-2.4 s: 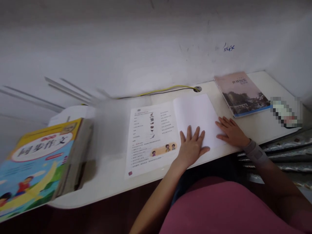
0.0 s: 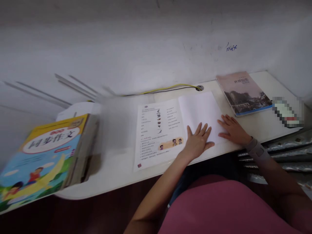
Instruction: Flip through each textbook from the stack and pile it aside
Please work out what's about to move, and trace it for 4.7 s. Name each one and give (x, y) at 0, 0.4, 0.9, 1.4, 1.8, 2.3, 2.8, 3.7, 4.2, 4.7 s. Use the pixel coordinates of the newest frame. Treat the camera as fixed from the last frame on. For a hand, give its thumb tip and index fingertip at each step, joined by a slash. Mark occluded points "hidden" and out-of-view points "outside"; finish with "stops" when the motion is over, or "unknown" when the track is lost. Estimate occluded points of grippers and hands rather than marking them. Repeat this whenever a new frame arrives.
children's encyclopedia textbook with pumpkin-house cover: (180, 130) (180, 125) (179, 129) (180, 129) (181, 129) (182, 129) (184, 129) stops
left hand: (213, 143)/(212, 127) (159, 143)/(148, 133) (143, 148)/(129, 138) (146, 148)/(136, 138) (146, 148)/(140, 139) (146, 149)/(140, 139) (146, 149)/(142, 140) stops
right hand: (218, 134)/(218, 121) (219, 133)/(217, 123) (193, 142)/(192, 129) (196, 142)/(194, 129) (197, 142)/(196, 128) (198, 141)/(197, 128) (200, 141)/(198, 128) (201, 141)/(200, 128) stops

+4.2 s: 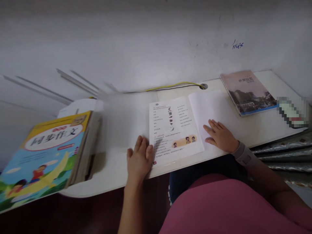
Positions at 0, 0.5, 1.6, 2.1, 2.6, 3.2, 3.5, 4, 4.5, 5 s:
children's encyclopedia textbook with pumpkin-house cover: (190, 127) (190, 127) (193, 124) (192, 124) (192, 124) (190, 125) (193, 119) (214, 108) (215, 119) (215, 121)
left hand: (149, 147)/(147, 139) (149, 146)/(148, 138) (151, 139)/(150, 136) (150, 150)/(149, 148) (152, 168)/(150, 148) (168, 155)/(163, 144) (188, 139)/(185, 138) (230, 131)/(228, 115) (205, 143)/(195, 128) (205, 146)/(194, 131)
right hand: (206, 140)/(204, 126) (207, 139)/(205, 127) (193, 155)/(195, 135) (194, 154)/(194, 135) (194, 154)/(195, 136) (193, 157)/(194, 137) (206, 135)/(197, 127) (231, 102)/(215, 109) (233, 124)/(229, 119) (238, 126)/(236, 118)

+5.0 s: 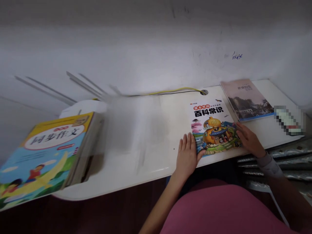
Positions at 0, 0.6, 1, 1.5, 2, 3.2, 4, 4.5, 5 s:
children's encyclopedia textbook with pumpkin-house cover: (214, 126) (214, 126) (218, 123) (213, 124) (207, 125) stops
left hand: (204, 150)/(194, 136) (204, 150)/(194, 136) (211, 148)/(200, 133) (186, 146)/(183, 137) (170, 151)/(166, 140) (181, 150)/(167, 141) (180, 151)/(168, 139) (175, 152)/(175, 141) (175, 153)/(176, 144)
right hand: (237, 131)/(235, 123) (233, 137)/(234, 125) (224, 144)/(220, 126) (194, 148)/(189, 133) (189, 150)/(183, 139) (185, 107)/(185, 97) (184, 109)/(184, 103) stops

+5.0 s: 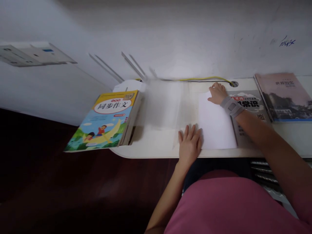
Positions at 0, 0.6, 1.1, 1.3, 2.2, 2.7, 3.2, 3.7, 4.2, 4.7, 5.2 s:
left hand: (199, 138)/(200, 130) (199, 143)/(200, 137) (196, 144)/(200, 138) (196, 142)/(198, 142) (207, 141)/(208, 135) (237, 153)/(230, 127) (232, 151)/(229, 129) (231, 150)/(231, 132) (230, 151)/(229, 131) (230, 152)/(225, 126) (229, 150)/(230, 131)
right hand: (209, 99)/(210, 92) (210, 97)/(210, 89) (207, 162)/(202, 146) (207, 161)/(201, 145) (221, 105)/(221, 93) (218, 111)/(217, 99) (216, 112)/(215, 101) (216, 113)/(216, 100) (214, 115)/(215, 101) (214, 99)/(216, 87) (213, 101)/(216, 89)

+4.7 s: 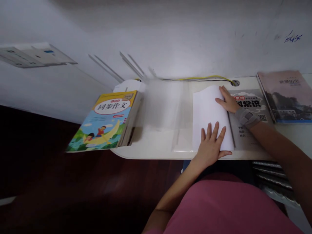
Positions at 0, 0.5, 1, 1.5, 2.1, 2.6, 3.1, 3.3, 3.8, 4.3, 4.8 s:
left hand: (230, 154)/(225, 128) (229, 152)/(230, 132) (228, 152)/(231, 135) (219, 145)/(225, 133) (217, 144)/(222, 134) (233, 140)/(222, 121) (233, 140)/(230, 124) (232, 140)/(231, 124) (231, 141)/(230, 125) (231, 140)/(229, 126) (230, 142)/(228, 128)
right hand: (214, 99)/(217, 86) (214, 101)/(217, 88) (213, 102)/(216, 89) (214, 103)/(217, 88) (212, 106)/(213, 92) (212, 107)/(213, 93) (213, 106)/(214, 92) (213, 105)/(214, 92) (213, 109)/(212, 94) stops

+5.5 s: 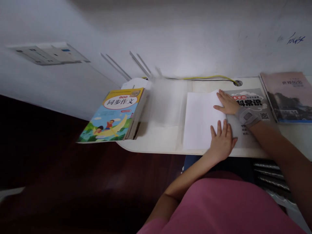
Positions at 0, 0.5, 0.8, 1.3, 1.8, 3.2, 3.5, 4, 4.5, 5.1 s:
children's encyclopedia textbook with pumpkin-house cover: (226, 119) (226, 119) (226, 119) (226, 119) (226, 120) (225, 121) (226, 119) (227, 119) (226, 121) (251, 123)
left hand: (236, 139)/(229, 125) (234, 135)/(226, 122) (233, 134)/(225, 121) (232, 139)/(221, 123) (232, 145)/(223, 127) (198, 146)/(185, 129) (189, 122)/(183, 109) (195, 147)/(184, 130) (192, 152)/(183, 140) (202, 127)/(208, 103)
right hand: (213, 107)/(216, 93) (212, 106)/(215, 93) (212, 106)/(216, 94) (212, 107)/(216, 96) (209, 107)/(212, 97) (180, 103)/(177, 94) (182, 100)/(178, 92) (182, 99)/(179, 91) (179, 132)/(177, 135) (233, 101)/(227, 107)

